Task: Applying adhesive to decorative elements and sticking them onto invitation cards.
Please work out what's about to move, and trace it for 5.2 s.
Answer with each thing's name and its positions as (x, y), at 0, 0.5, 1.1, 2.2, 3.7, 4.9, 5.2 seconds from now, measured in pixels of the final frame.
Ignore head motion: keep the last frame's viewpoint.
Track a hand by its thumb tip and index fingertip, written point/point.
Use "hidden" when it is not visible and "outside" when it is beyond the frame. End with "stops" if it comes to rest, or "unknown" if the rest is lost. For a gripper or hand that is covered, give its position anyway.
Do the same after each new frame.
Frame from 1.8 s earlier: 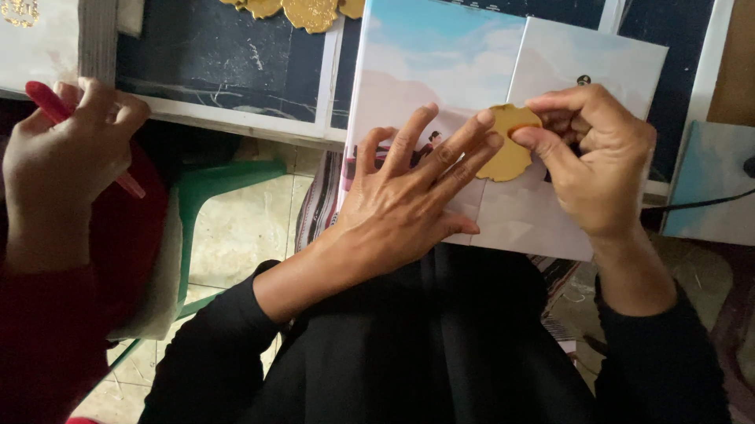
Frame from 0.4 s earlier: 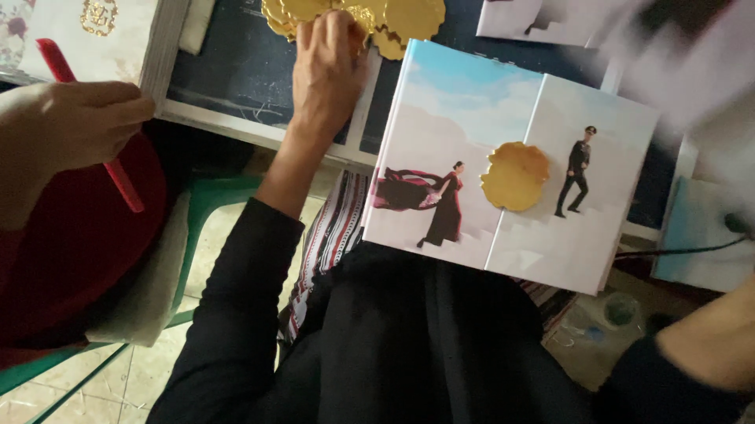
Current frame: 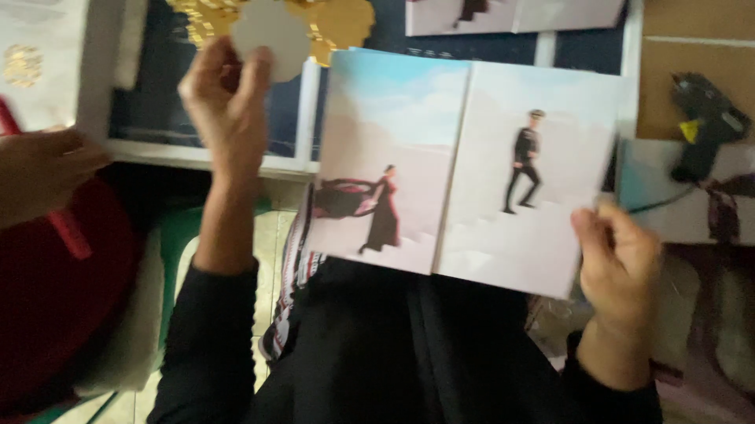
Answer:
gold scalloped seal: (270, 39) (415, 146) (444, 186) (440, 210) (483, 172) (450, 166) (450, 166)
invitation card with couple picture: (458, 171) (442, 166) stops
black hot glue gun: (705, 118) (702, 86) (592, 192) (594, 221) (626, 118) hidden hidden
left hand: (260, 53)/(260, 58) (395, 152)/(398, 140) (427, 182)/(435, 172) (421, 203)/(436, 189) (401, 194)/(406, 182) outside unknown
right hand: (603, 204)/(598, 199) (682, 116)/(719, 123) (559, 208)/(613, 175) (581, 209)/(614, 182) (496, 176)/(491, 170) outside outside

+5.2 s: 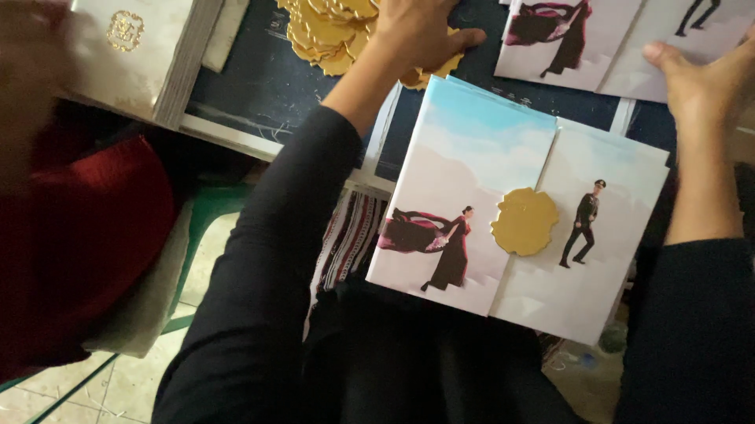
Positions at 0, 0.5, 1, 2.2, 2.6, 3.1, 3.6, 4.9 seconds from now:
gold scalloped seal: hidden hidden hidden (549, 245) (530, 278) (525, 295) (526, 292) (471, 252)
invitation card with couple picture: (619, 35) (615, 127) (612, 192) (538, 226) stops
black hot glue gun: hidden hidden hidden (716, 306) (672, 296) (699, 297) (692, 306) outside

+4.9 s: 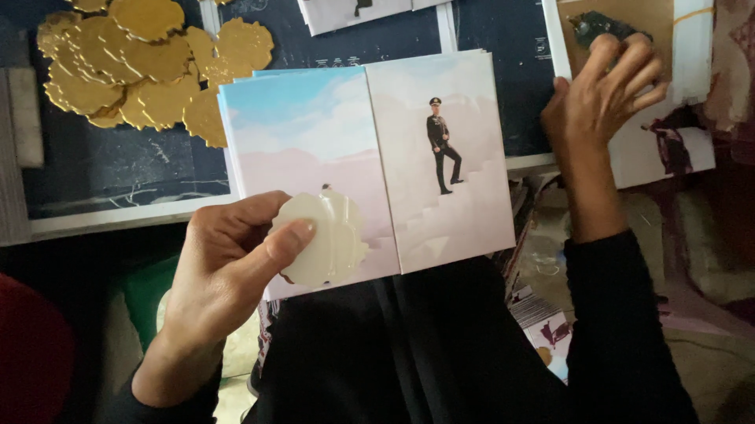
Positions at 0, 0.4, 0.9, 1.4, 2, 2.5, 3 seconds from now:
gold scalloped seal: (319, 239) (406, 197) (431, 176) (400, 177) stops
black hot glue gun: (608, 33) (611, 60) stops
left hand: (305, 226)/(321, 225) (372, 201)/(391, 200) (363, 229)/(363, 223) (382, 269)/(370, 173) (383, 282)/(384, 194) (390, 280)/(386, 196) (392, 286)/(377, 186)
right hand: (569, 88)/(602, 56) (512, 137)/(497, 129) (450, 177)/(442, 173) (418, 156)/(415, 139) (679, 91)/(701, 70) (741, 117)/(728, 119) (623, 133)/(612, 131)

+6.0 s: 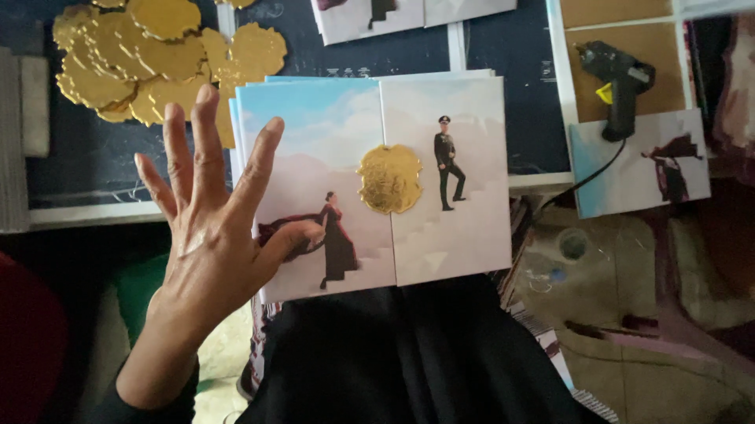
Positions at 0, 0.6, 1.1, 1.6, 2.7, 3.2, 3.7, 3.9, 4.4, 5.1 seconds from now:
gold scalloped seal: hidden hidden hidden hidden hidden hidden (246, 99) (181, 56) (338, 59) (209, 38)
black hot glue gun: (617, 77) (617, 77) (683, 44) (694, 107) (636, 74) (607, 82) (584, 89) (573, 92) (573, 86) hidden
long translucent glue stick: hidden (236, 125) (371, 27) outside (727, 17) hidden hidden hidden hidden hidden
bundle of glue sticks: (720, 7) (728, 82) (728, 82) (728, 82) (728, 82) (728, 82) (728, 82) (728, 82) hidden hidden
left hand: (321, 237)/(280, 139) (421, 174)/(442, 160) (476, 87)/(488, 71) outside outside unknown
right hand: (668, 130)/(672, 121) (572, 114)/(587, 105) (705, 111)/(729, 74) (737, 116)/(732, 84) (645, 131)/(670, 95) unknown

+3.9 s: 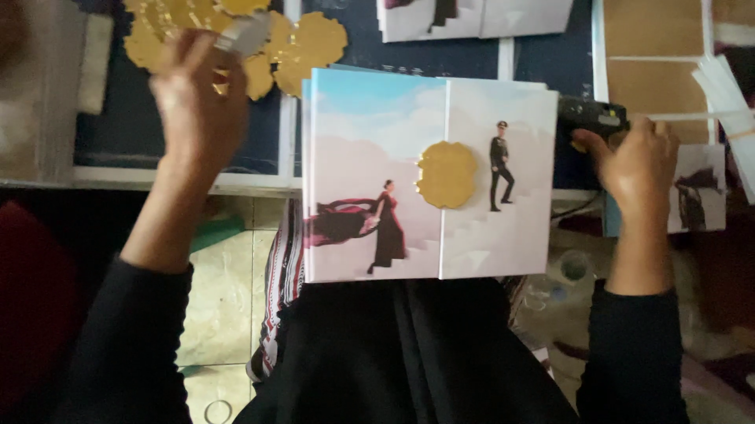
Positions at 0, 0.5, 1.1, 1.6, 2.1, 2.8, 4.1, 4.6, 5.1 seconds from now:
gold scalloped seal: (242, 35) (412, 51) (309, 21) outside (371, 25) (329, 127) (483, 175) (473, 156) (472, 177)
invitation card with couple picture: (481, 18) (481, 18) (481, 18) outside (460, 53) (433, 183) stops
black hot glue gun: (593, 120) (595, 114) hidden hidden hidden (699, 94) (652, 115) (626, 181) (642, 145)
left hand: (227, 58)/(228, 64) (386, 67)/(398, 64) (286, 47)/(304, 53) outside unknown
right hand: (584, 140)/(625, 140) (599, 131)/(658, 117) (520, 1)/outside outside unknown

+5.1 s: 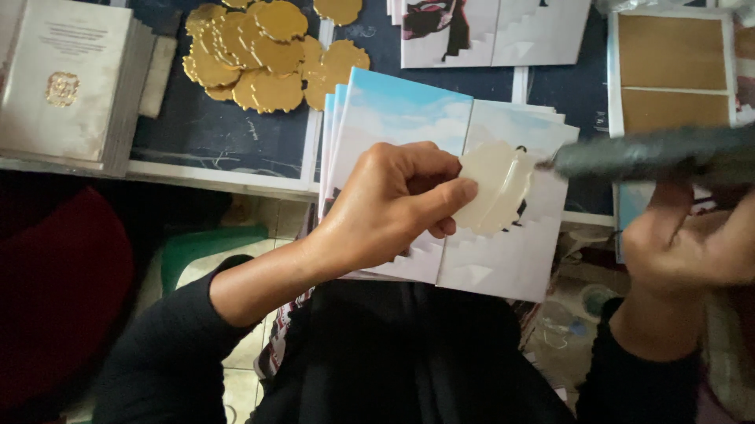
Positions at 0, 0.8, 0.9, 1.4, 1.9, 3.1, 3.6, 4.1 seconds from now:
gold scalloped seal: (493, 188) (532, 217) (527, 226) (475, 198) (462, 199) (472, 191) (472, 191) hidden
invitation card with couple picture: (495, 31) (495, 31) (495, 31) (495, 31) (495, 31) (495, 31) (474, 7) (545, 111)
black hot glue gun: (661, 155) (639, 123) (639, 123) (639, 123) (639, 123) (639, 123) (639, 123) hidden
left hand: (469, 187)/(466, 190) (488, 208)/(496, 211) (477, 210)/(488, 206) (408, 239)/(427, 176) (428, 285)/(448, 207) unknown
right hand: (684, 155)/(718, 136) (529, 204)/(505, 168) (547, 212)/(516, 186) (486, 183)/(493, 171) (476, 190)/(482, 177) (562, 25)/(599, 13) outside (650, 166)/(639, 163)

